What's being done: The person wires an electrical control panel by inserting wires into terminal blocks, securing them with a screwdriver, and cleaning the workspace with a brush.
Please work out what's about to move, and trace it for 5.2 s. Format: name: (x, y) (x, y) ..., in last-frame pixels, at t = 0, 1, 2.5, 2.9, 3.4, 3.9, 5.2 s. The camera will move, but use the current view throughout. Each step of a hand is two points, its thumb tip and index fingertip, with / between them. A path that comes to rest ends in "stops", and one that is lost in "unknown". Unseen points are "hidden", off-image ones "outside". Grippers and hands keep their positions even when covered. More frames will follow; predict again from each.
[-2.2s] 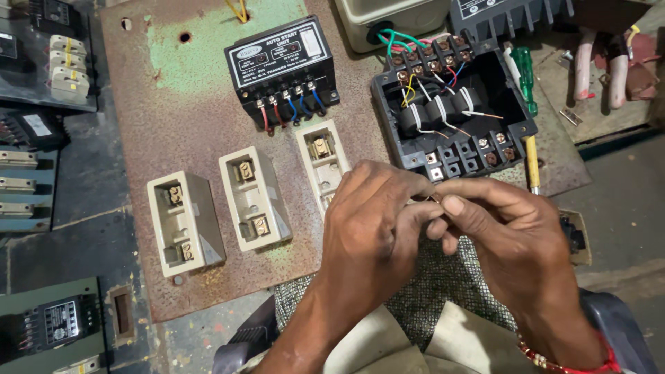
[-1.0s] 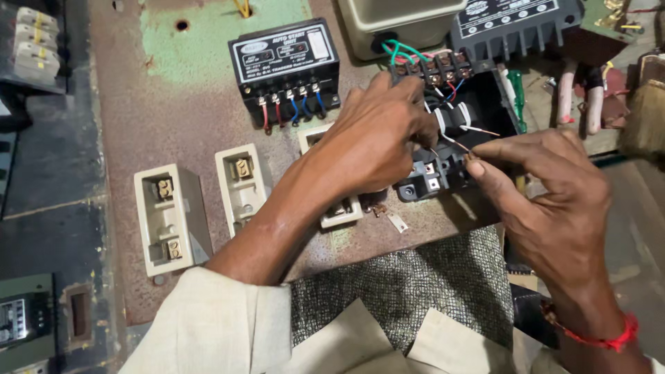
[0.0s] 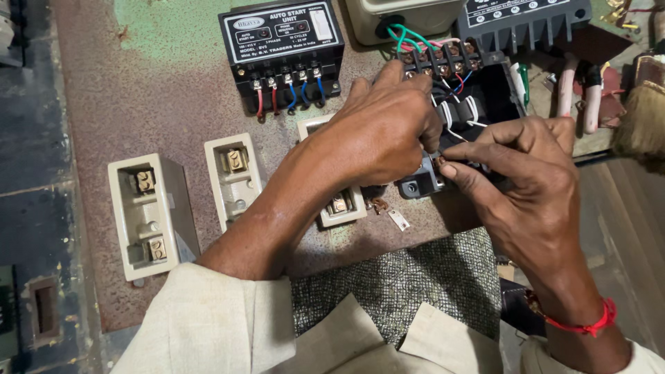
left hand: (404, 154)/(428, 152) (421, 158)/(427, 145) (418, 215)/(409, 176) (438, 202)/(432, 159) stops
right hand: (445, 169)/(451, 146) (443, 173)/(447, 154) (455, 172)/(456, 158) (455, 176)/(458, 156) (452, 175)/(456, 156) (454, 179)/(455, 158) (454, 180)/(454, 156)

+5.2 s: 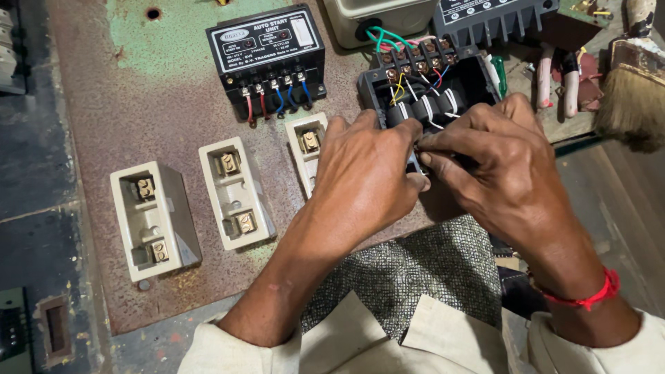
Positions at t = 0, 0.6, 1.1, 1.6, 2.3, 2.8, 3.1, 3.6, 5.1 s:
green-handled screwdriver with yellow shaft: (502, 88) (502, 88) (502, 88) (502, 88) (502, 88) (502, 88) (502, 88) (502, 88) (498, 125)
left hand: (420, 184)/(411, 147) (418, 182)/(411, 146) (416, 184)/(409, 149) (418, 183)/(410, 148) (415, 184)/(412, 136) (416, 181)/(413, 136) (413, 178)/(415, 135) (413, 180)/(408, 134) (414, 188)/(403, 125)
right hand: (435, 166)/(433, 143) (430, 162)/(433, 140) (430, 163)/(432, 141) (427, 161)/(426, 143) (426, 157)/(434, 142) (429, 158)/(432, 140) (431, 155)/(434, 140) (434, 160)/(427, 145) (502, 94)/(516, 84)

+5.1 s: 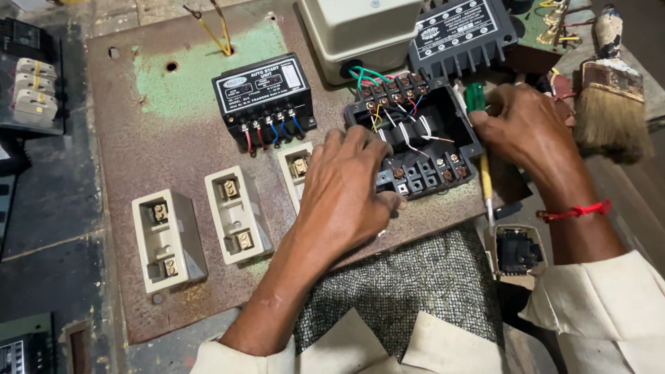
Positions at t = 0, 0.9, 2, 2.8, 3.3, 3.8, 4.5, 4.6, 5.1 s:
green-handled screwdriver with yellow shaft: (481, 145) (420, 168) (513, 143) (495, 97) (497, 103) (482, 105) (474, 101) (473, 99) (488, 89)
left hand: (395, 205)/(381, 150) (388, 202)/(382, 168) (389, 198)/(387, 164) (395, 201)/(389, 168) (395, 200)/(388, 167) (387, 200)/(388, 170) (391, 201)/(393, 169) (394, 202)/(395, 170) (395, 202)/(398, 155)
right hand: (476, 118)/(491, 108) (425, 185)/(417, 166) (498, 103)/(470, 98) (581, 39)/(521, 43) (585, 42)/(516, 49) (584, 72)/(509, 69) (485, 80)/(472, 71) (504, 82)/(485, 66) (516, 54)/(513, 45)

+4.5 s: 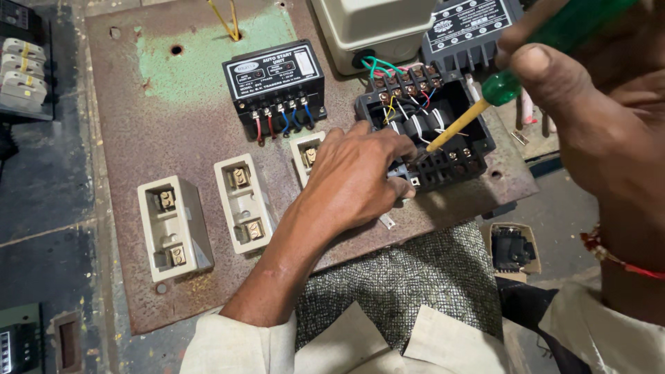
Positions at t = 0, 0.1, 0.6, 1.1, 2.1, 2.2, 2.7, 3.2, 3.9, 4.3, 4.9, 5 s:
green-handled screwdriver with yellow shaft: (502, 87) (504, 83) (521, 74) (518, 79) (497, 88) (495, 94) (493, 86) (514, 100) (521, 84) (523, 95) (521, 104) (521, 111)
left hand: (405, 191)/(408, 159) (409, 192)/(410, 159) (410, 191)/(415, 143) (410, 196)/(416, 154) (410, 193)/(412, 159) (408, 191)/(413, 159) (408, 192)/(412, 161) (410, 193)/(412, 136) (408, 188)/(413, 134) (408, 193)/(410, 138) (411, 198)/(408, 140) (410, 197)/(413, 136)
right hand: (522, 63)/(504, 55) (549, 62)/(524, 47) (559, 34)/(552, 27) (555, 51)/(532, 43) (507, 72)/(504, 35) (494, 79)/(534, 15) (516, 74)/(532, 16) (505, 79)/outside (537, 75)/outside (527, 73)/outside (528, 74)/outside (515, 82)/(594, 4)

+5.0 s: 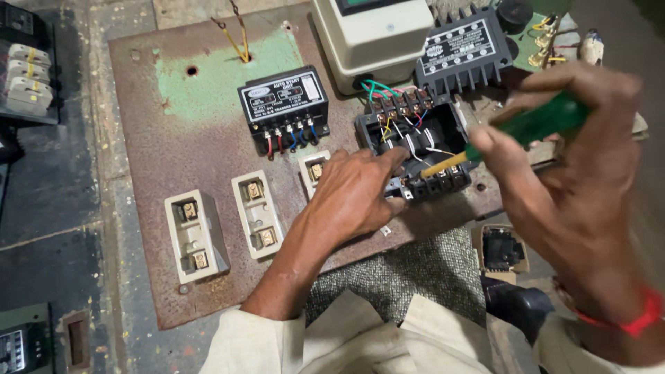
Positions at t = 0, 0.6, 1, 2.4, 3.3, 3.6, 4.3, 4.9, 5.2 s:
green-handled screwdriver with yellow shaft: (484, 146) (474, 144) (473, 140) (484, 133) (463, 124) (460, 131) (449, 128) (457, 130) (482, 134)
left hand: (401, 205)/(404, 153) (398, 206)/(403, 157) (399, 207)/(403, 162) (403, 205)/(412, 169) (402, 206)/(409, 173) (404, 214)/(404, 165) (404, 212)/(387, 171) (398, 212)/(385, 184) (396, 209)/(387, 178)
right hand: (480, 123)/(530, 77) (472, 128)/(517, 71) (483, 119)/(513, 71) (561, 90)/(544, 83) (548, 81)/(505, 115) (523, 70)/(491, 119) (503, 34)/(494, 95) (529, 26)/(506, 95) (588, 31)/(555, 110)

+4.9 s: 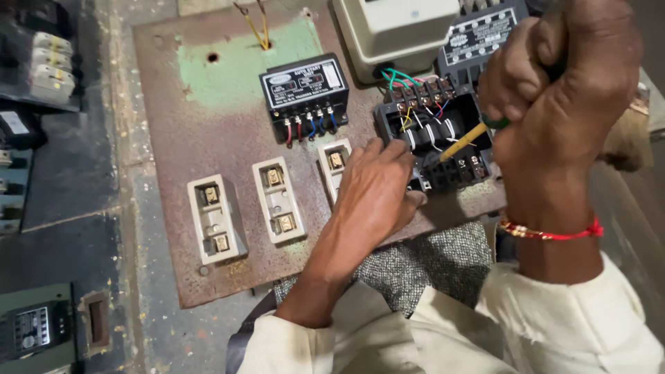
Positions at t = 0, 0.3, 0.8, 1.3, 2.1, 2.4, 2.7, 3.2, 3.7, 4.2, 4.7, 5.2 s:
green-handled screwdriver with yellow shaft: (496, 118) (521, 124) (523, 128) (508, 131) (488, 114) (469, 119) (481, 123) (463, 109) (545, 178) (470, 206) stops
left hand: (420, 201)/(407, 172) (417, 198)/(409, 165) (421, 199)/(416, 170) (426, 204)/(415, 168) (420, 187)/(405, 172) (419, 189)/(408, 169) (418, 179)/(405, 163) (411, 186)/(401, 179) (399, 199)/(406, 157) (403, 192)/(422, 163) (386, 185)/(423, 164) (398, 167)/(422, 159)
right hand: (592, 6)/(553, 83) (659, 14)/(606, 101) (663, 22)/(612, 104) (641, 30)/(578, 103) outside/(544, 88) (540, 62)/(562, 92) (549, 59)/(558, 112) (518, 46)/(530, 93) (567, 132)/(557, 163) (436, 198)/(462, 189) (435, 195)/(463, 179) (434, 198)/(464, 176)

